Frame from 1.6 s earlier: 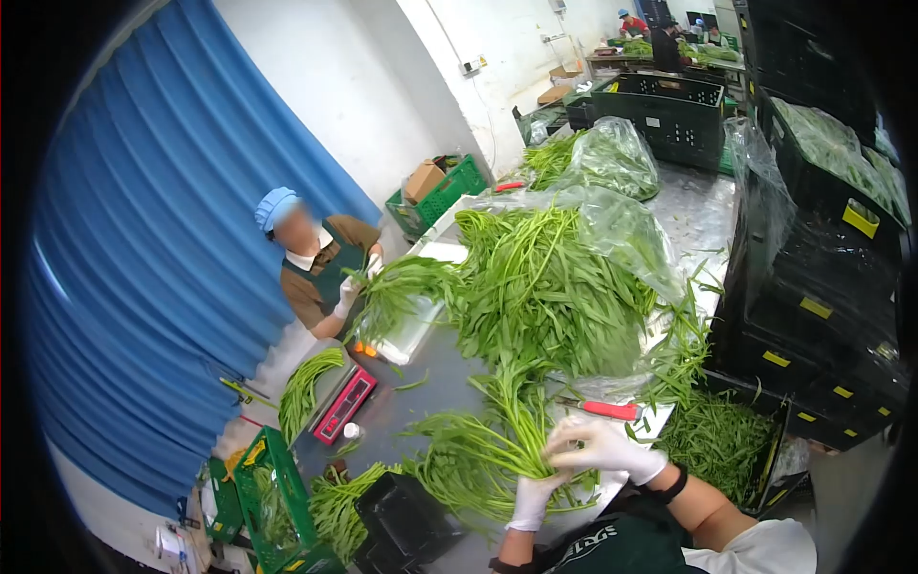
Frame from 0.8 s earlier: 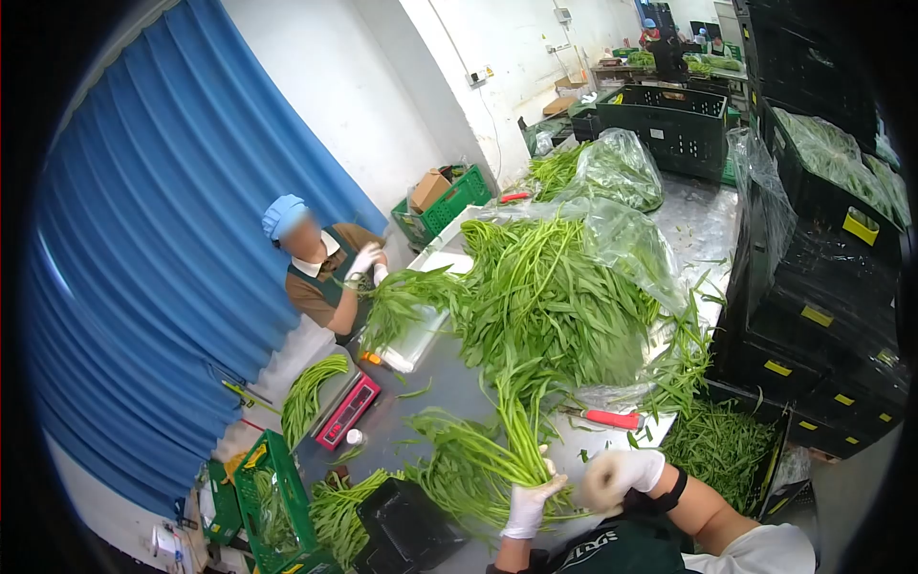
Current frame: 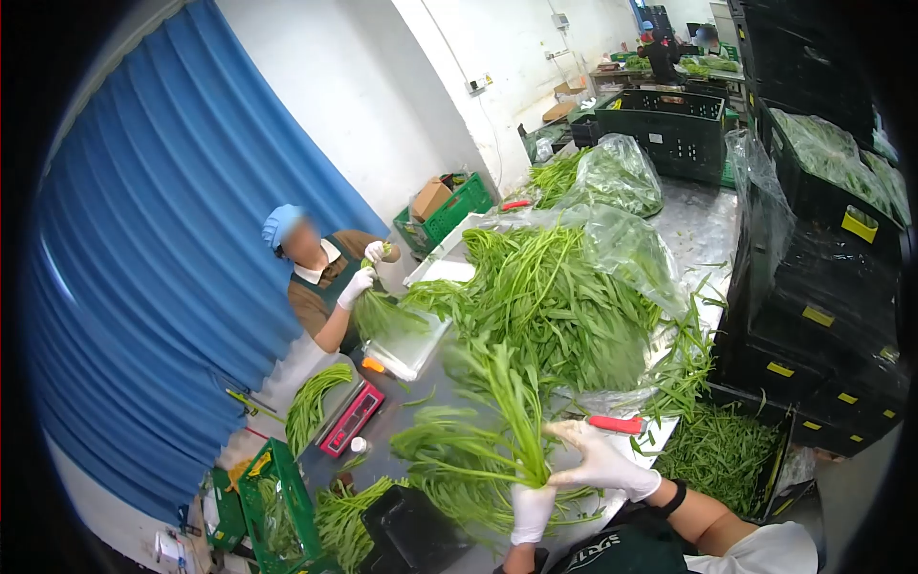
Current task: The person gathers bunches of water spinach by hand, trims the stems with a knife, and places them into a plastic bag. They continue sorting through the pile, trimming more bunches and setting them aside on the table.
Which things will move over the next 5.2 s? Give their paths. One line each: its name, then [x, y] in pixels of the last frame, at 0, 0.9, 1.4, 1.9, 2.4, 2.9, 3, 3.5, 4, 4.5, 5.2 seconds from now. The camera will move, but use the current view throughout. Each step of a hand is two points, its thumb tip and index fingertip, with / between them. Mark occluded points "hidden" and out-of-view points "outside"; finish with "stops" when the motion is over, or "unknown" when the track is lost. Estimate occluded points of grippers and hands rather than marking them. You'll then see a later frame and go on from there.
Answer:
bunch of water spinach: [505, 438] [517, 437] [518, 428] [520, 441] [533, 440] [528, 444] [527, 442] [502, 435] [516, 437] [507, 441] [498, 429]
left hand: [553, 475]/[546, 464] [558, 479]/[564, 472] [560, 467]/[561, 454] [567, 484]/[563, 479] [565, 479]/[567, 458] [565, 485]/[567, 466] [552, 472]/[561, 458] [532, 444]/[535, 435] [559, 466]/[559, 460] [550, 468]/[550, 458] [565, 481]/[566, 480]
right hand: [550, 475]/[548, 442] [552, 459]/[561, 446] [552, 477]/[548, 446] [551, 482]/[546, 472] [627, 438]/[626, 455] [558, 481]/[559, 474] [560, 479]/[561, 473] [614, 447]/[600, 430] [558, 450]/[551, 420] [561, 463]/[552, 456] [523, 454]/[523, 437]

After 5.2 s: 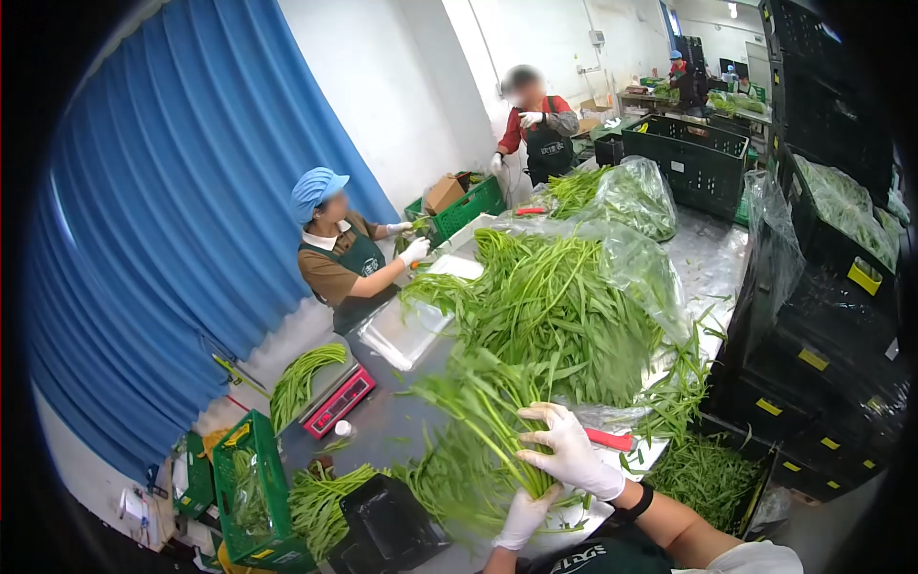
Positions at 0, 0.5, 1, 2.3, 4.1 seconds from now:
right hand: [523, 456]/[525, 439] [531, 458]/[533, 442] [544, 443]/[534, 420] [535, 446]/[531, 439] unknown

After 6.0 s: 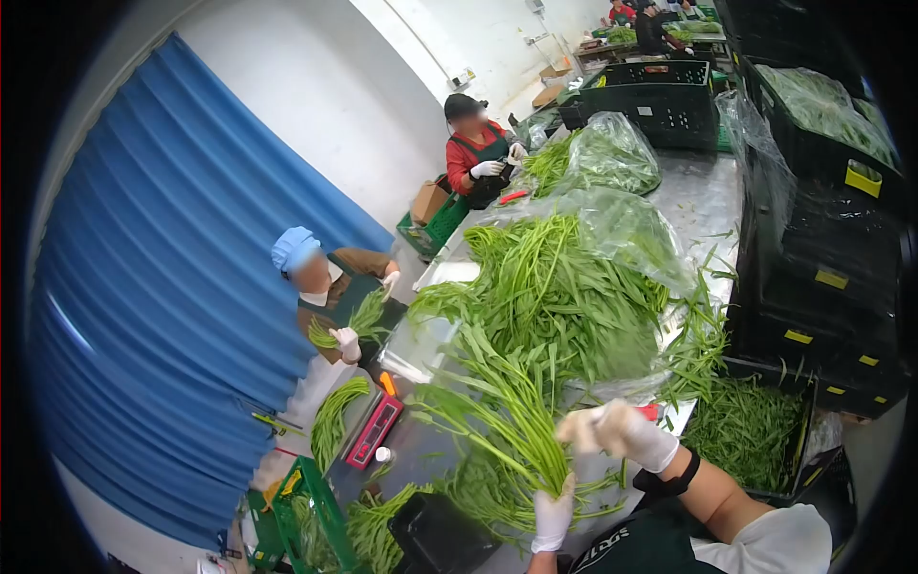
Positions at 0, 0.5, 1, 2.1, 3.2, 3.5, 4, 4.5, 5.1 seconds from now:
bunch of water spinach: [519, 423] [503, 406] [538, 428] [536, 433] [545, 432] [541, 427] [535, 427] stops
right hand: [601, 458]/[605, 464] [506, 442]/[516, 427] [560, 393]/[562, 395] [605, 391]/[613, 399] [573, 430]/[576, 413] [576, 439]/[577, 431] [580, 440]/[585, 433] [584, 427]/[573, 415] [578, 456]/[565, 460]

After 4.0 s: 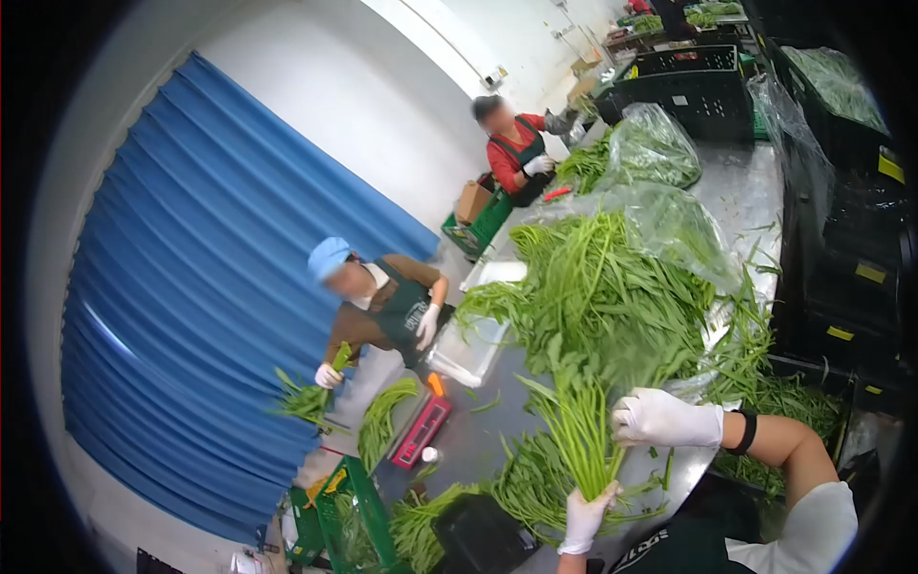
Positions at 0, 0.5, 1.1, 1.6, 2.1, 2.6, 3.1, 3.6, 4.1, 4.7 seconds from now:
bunch of water spinach: [582, 430] [586, 430] [581, 428] [576, 429] [577, 429] [585, 435] [576, 431] [556, 397] [564, 413] [576, 411]
left hand: [614, 484]/[612, 481] [616, 480]/[614, 477] [607, 489]/[604, 482] [606, 487]/[599, 477] [615, 488]/[615, 490] [620, 487]/[620, 486] [622, 486]/[619, 480] [599, 454]/[592, 446] [602, 463]/[593, 452] [616, 470]/[609, 463]
right hand: [626, 445]/[631, 437] [630, 431]/[620, 419] [623, 460]/[610, 464] [790, 314]/[791, 292] [601, 440]/[604, 433] [666, 369]/[666, 369] [601, 451]/[610, 442] [699, 351]/[679, 351] [815, 311]/[791, 294] [618, 417]/[618, 413]

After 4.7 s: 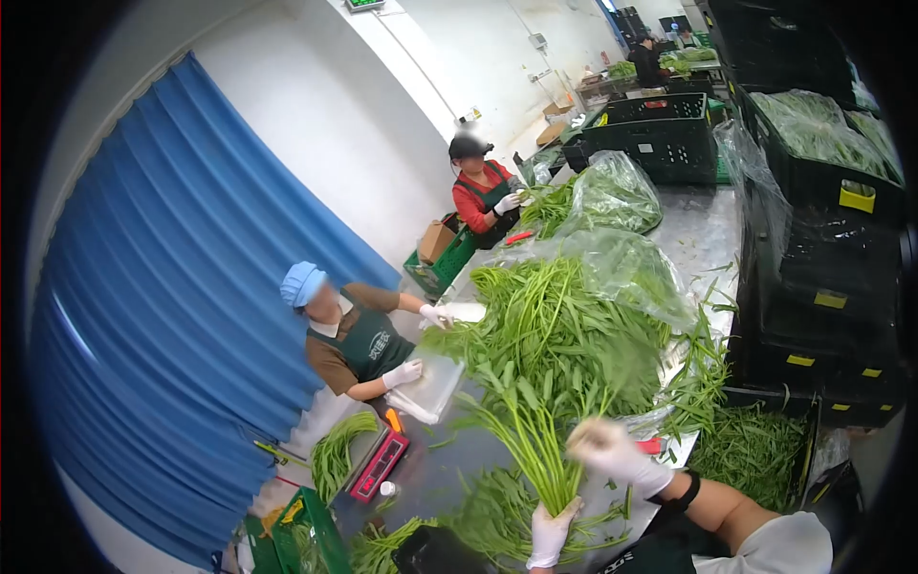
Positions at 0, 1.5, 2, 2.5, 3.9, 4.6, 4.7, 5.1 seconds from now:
bunch of water spinach: [534, 445] [516, 449] [512, 455] [509, 465] [509, 439] [593, 355] [597, 363] [603, 411]
left hand: [575, 500]/[568, 493] [579, 476]/[579, 468] [597, 496]/[597, 500] [594, 498]/[596, 499] [594, 494]/[594, 491] [631, 460]/[630, 455] [634, 469]/[636, 462] [629, 482]/[631, 473]
right hand: [575, 448]/[575, 445] [587, 548]/[577, 523] [544, 473]/[535, 458] [548, 462]/[550, 451] [563, 474]/[559, 467] [629, 410]/[630, 408] [632, 413]/[635, 408] [700, 373]/[685, 379]

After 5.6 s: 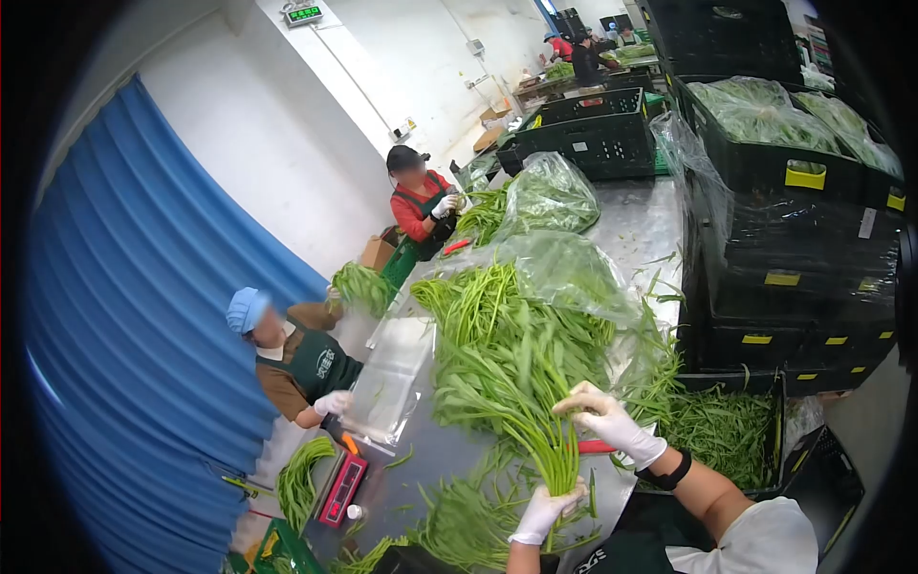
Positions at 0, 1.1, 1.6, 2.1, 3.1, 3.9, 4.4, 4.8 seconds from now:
bunch of water spinach: [542, 428] [521, 428] [567, 419] [509, 444] [475, 479] [375, 497] [379, 545] [412, 533]
single water spinach stalk: hidden hidden hidden hidden hidden hidden [471, 517] [487, 466]
left hand: [582, 491]/[582, 481] [569, 486]/[567, 478] [603, 490]/[605, 478] [560, 465]/[559, 455] [507, 477]/[509, 465] [434, 518]/[436, 510] [436, 544]/[438, 540] [471, 526]/[473, 523]
right hand: [569, 421]/[556, 405] [552, 434]/[557, 425] [690, 348]/[685, 349] [582, 518]/[585, 512] [598, 484]/[600, 475] [516, 505]/[514, 495] [561, 522]/[556, 509] [549, 469]/[545, 475]

